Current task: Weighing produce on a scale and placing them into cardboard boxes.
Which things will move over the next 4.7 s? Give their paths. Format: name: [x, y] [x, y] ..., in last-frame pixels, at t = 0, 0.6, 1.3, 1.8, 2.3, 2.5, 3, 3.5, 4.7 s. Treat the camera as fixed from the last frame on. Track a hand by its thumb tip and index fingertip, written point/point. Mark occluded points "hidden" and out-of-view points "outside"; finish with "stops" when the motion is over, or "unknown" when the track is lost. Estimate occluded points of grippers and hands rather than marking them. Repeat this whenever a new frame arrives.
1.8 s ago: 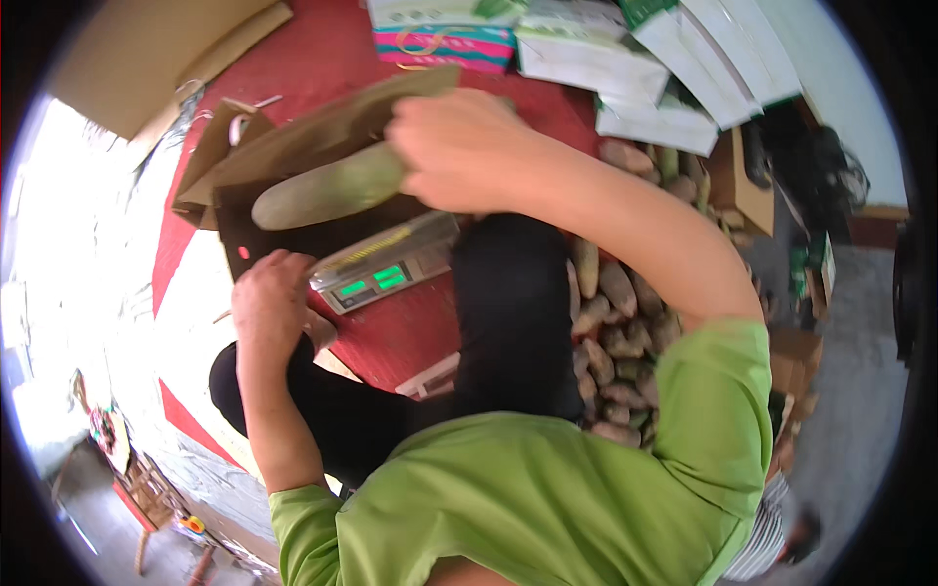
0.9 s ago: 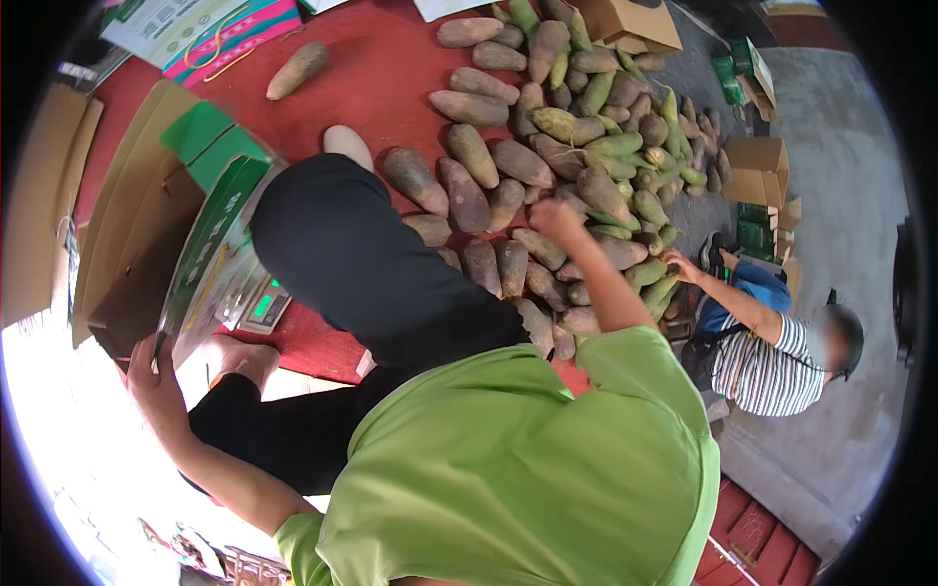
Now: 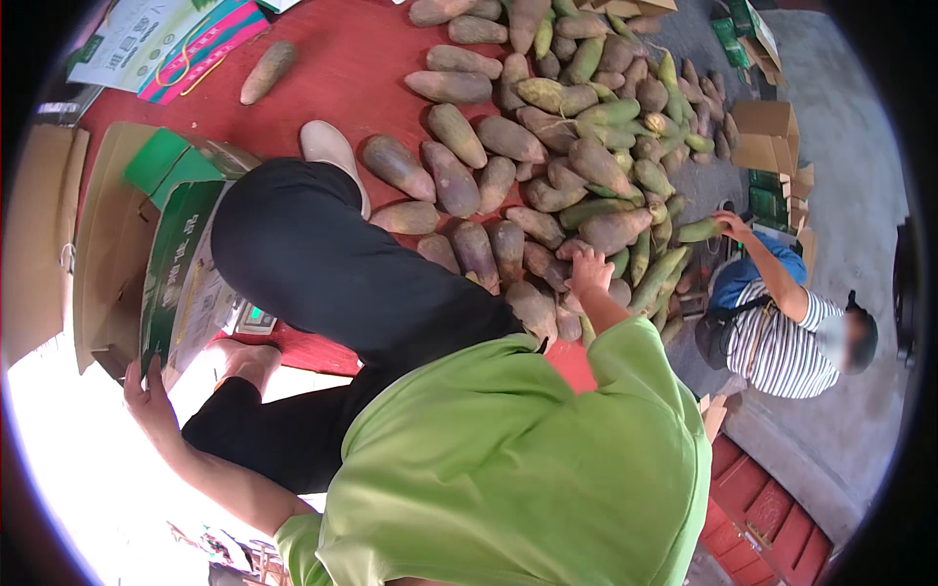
green and white cardboard produce box: [158, 252] [149, 275] [138, 294] [147, 261] [156, 256] [158, 252] [159, 253] [139, 277] [146, 254]
stubby brown radish: [577, 253] [546, 219] [104, 282] hidden hidden hidden hidden hidden hidden
tapered brownish green radish: [601, 166] [601, 166] [601, 166] [601, 166] [601, 166] [604, 164] [588, 164] [523, 84] hidden
left hand: [149, 363]/[148, 358] [161, 370]/[160, 356] [168, 368]/[168, 354] [160, 366]/[159, 355] [157, 367]/[152, 361] [158, 367]/[152, 362] [156, 369]/[153, 367] [166, 366]/[164, 356] [157, 367]/[155, 353]
right hand: [570, 283]/[578, 255] [543, 226]/[553, 199] [127, 280]/[100, 251] [338, 100]/[330, 90] [541, 134]/[543, 126] [567, 126]/[565, 115] [574, 108]/[574, 111] [580, 27]/[563, 27] [208, 122]/[205, 113]

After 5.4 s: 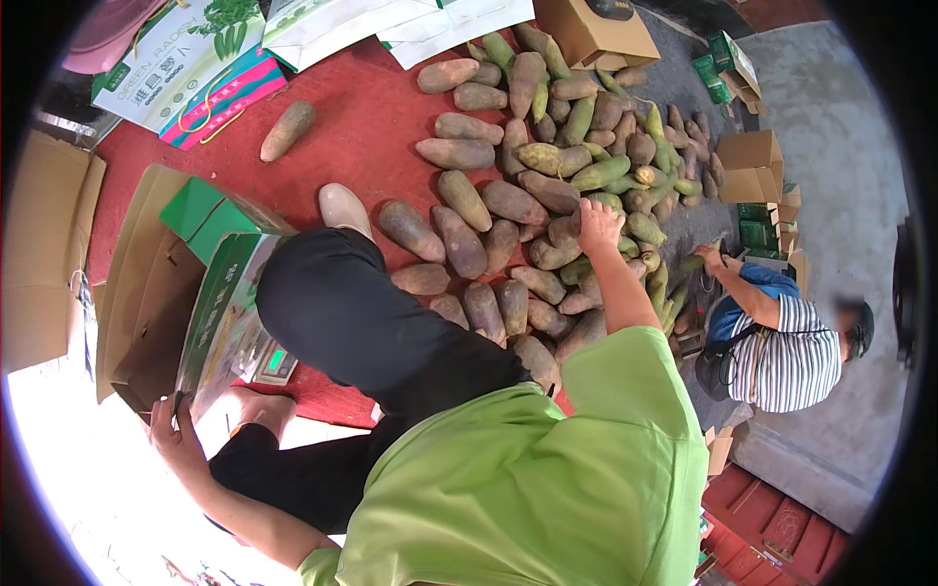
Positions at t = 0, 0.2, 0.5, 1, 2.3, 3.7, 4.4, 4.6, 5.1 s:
green and white cardboard produce box: [183, 293] [181, 296] [185, 294] [187, 296] [166, 328] [183, 300] [172, 318] [164, 331] [161, 338]
plump olive-brown radish: [465, 199] [465, 199] [465, 199] [465, 199] hidden [463, 200] [462, 173] [427, 142] [140, 218]
left hand: [179, 402]/[177, 395] [176, 403]/[174, 398] [175, 401]/[175, 398] [185, 408]/[179, 398] [202, 420]/[196, 395] [190, 410]/[171, 403] [221, 406]/[189, 404] [214, 405]/[188, 403] [200, 403]/[188, 399]
right hand: [588, 228]/[584, 202] [574, 239]/[569, 214] [483, 269]/[479, 241] [484, 247]/[498, 211] [188, 362]/[167, 351] [466, 204]/[480, 182] [449, 191]/[465, 160] [417, 150]/[426, 116] [121, 304]/[72, 220]

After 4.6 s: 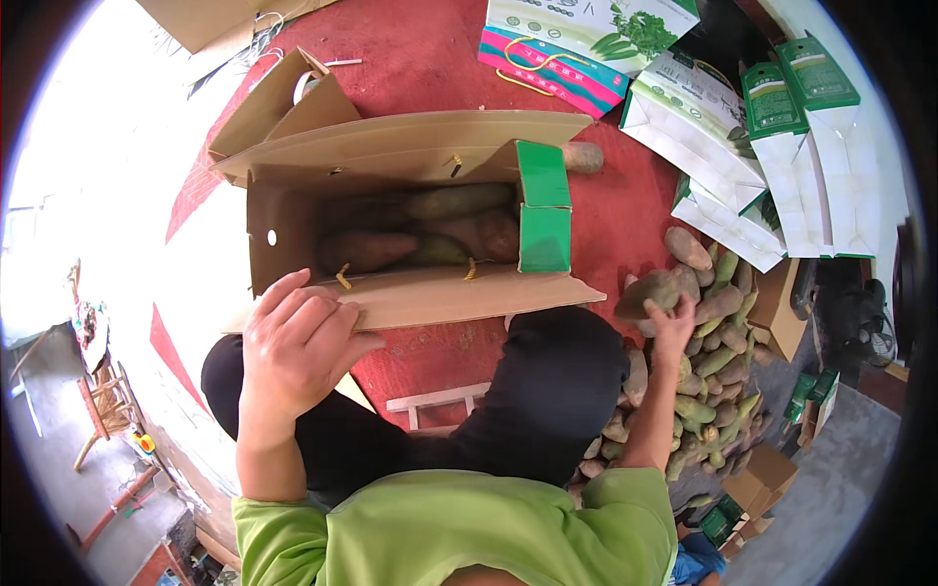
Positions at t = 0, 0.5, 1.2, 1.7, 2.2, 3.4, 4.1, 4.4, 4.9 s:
green and white cardboard produce box: [403, 223] [405, 219] [399, 210] [378, 214] [422, 194] [423, 195] [410, 222] [396, 208] [429, 208]
plump olive-brown radish: [649, 294] [571, 155] [346, 207] hidden hidden [414, 207] stops
plump pinkish brown radish: [590, 389] [590, 389] [590, 389] [590, 389] [590, 389] [598, 384] [656, 204] [424, 239] hidden
left hand: [377, 342]/[351, 313] [359, 322]/[353, 307] [361, 316]/[359, 303] [335, 304]/[340, 291] [297, 272]/[301, 259] [362, 323]/[334, 293] [393, 366]/[369, 323] [386, 356]/[371, 314] [335, 316]/[349, 289]
right hand: [650, 303]/[674, 286] [559, 261]/[618, 86] [357, 237]/[353, 188] [391, 184]/[413, 130] [616, 374]/[620, 372] [590, 381]/[609, 395] [610, 282]/[681, 144] [463, 273]/[446, 201] [623, 313]/[616, 320]

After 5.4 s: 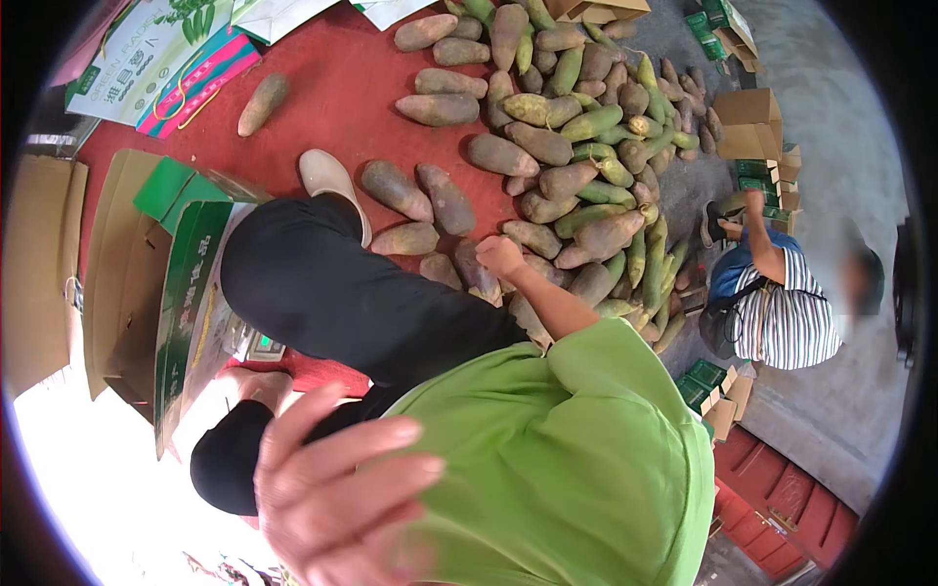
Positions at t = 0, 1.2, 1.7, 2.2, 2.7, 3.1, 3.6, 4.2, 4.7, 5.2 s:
yellow-green radish with thin root: [613, 171] [613, 171] [614, 179] [525, 135] [22, 290] [126, 369] [171, 345] stops
left hand: [399, 501]/[413, 494] [331, 389]/[330, 374] [180, 414]/[149, 398] [190, 396]/[169, 377] [201, 407]/[169, 386] [197, 406]/[170, 385] [167, 396]/[153, 383] [145, 398]/[136, 390] [116, 438]/[113, 422] [147, 384]/[162, 376]
right hand: [480, 255]/[479, 250] [573, 180]/[580, 164] [607, 168]/[610, 174] [623, 76]/[617, 97] unknown

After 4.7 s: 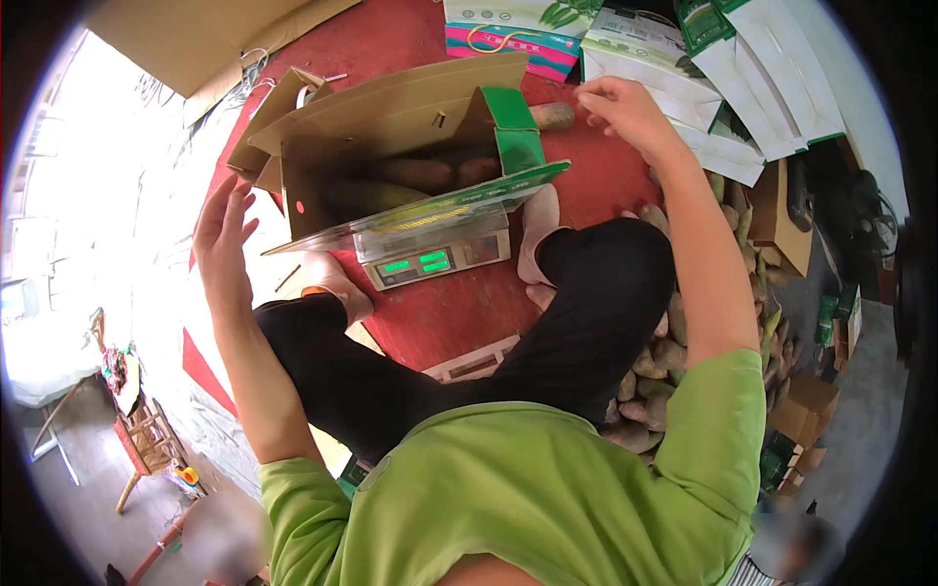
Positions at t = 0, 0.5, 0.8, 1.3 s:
left hand: [234, 191]/[239, 177] [281, 191]/[297, 201] [276, 191]/[294, 203] [268, 185]/[291, 196]
right hand: [582, 100]/[577, 99] [532, 132]/[521, 135] [523, 127]/[507, 127] [544, 93]/[532, 98]

